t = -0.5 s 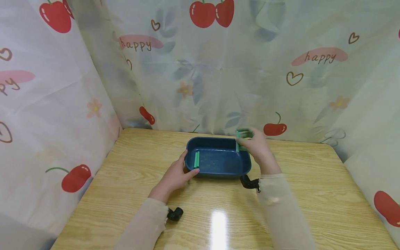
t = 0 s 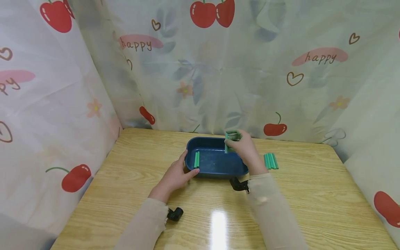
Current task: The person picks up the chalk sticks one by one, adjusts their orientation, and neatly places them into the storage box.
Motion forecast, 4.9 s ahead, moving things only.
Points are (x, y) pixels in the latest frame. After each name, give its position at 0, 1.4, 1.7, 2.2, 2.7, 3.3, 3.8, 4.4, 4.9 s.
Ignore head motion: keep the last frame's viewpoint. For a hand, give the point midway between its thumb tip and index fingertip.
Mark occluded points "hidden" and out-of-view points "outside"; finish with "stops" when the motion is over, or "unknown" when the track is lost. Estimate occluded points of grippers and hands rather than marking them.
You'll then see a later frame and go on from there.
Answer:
green chalk stick: (226, 143) (207, 155) (205, 156) (204, 159) (201, 160) stops
right hand: (225, 136) (207, 148) (205, 150) (204, 152) (206, 150) (210, 148) (217, 146) (230, 145) (242, 144)

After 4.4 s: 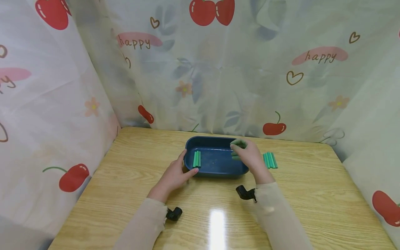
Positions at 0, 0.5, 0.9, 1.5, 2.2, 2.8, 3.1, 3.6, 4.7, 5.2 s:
green chalk stick: (275, 160) (275, 160) (275, 160) (275, 160) (275, 160) (275, 160) (275, 160) (275, 161) (276, 157) (270, 151)
right hand: (230, 144) (241, 143) (250, 145) (265, 148) (273, 150) (272, 152) (271, 152) (272, 154) (271, 150) (266, 145)

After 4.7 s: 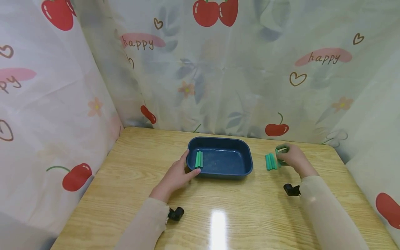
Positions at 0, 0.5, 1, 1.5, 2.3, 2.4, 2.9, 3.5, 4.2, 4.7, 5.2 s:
green chalk stick: (278, 158) (272, 152) (260, 150) (245, 148) (225, 147) (223, 147) (214, 150) (209, 154) (205, 159) stops
right hand: (273, 151) (268, 146) (257, 143) (243, 141) (225, 140) (223, 140) (214, 143) (208, 149) (207, 151) (212, 149) (220, 145)

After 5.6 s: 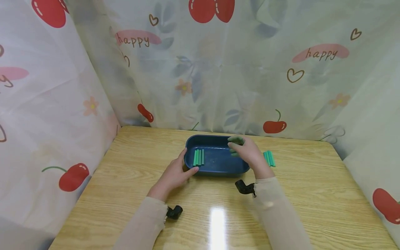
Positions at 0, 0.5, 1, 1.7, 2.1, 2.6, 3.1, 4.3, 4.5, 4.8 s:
green chalk stick: (273, 158) (273, 158) (273, 158) (273, 158) (273, 158) (273, 158) (273, 159) (273, 157) (271, 153) (267, 150)
right hand: (228, 141) (240, 139) (255, 138) (268, 142) (269, 145) (269, 149) (270, 152) (268, 149) (266, 146) (263, 143)

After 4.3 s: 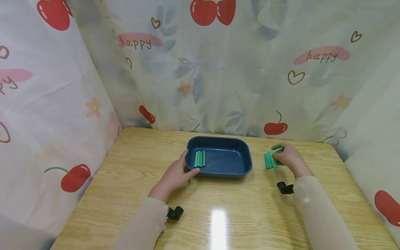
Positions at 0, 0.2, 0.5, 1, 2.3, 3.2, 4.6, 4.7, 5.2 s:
green chalk stick: (274, 159) (272, 155) (268, 151) (257, 149) (225, 148) (211, 153) (206, 158) stops
right hand: (269, 151) (267, 148) (264, 145) (254, 140) (224, 140) (211, 147) (213, 147) (214, 146) (224, 143)

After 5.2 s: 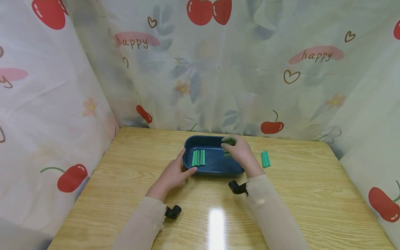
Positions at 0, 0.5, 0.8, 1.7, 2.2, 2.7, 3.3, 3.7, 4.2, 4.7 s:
right hand: (221, 142) (234, 140) (242, 138) (261, 142) (265, 146) (266, 150) (265, 151) (266, 153) (268, 155) (267, 152)

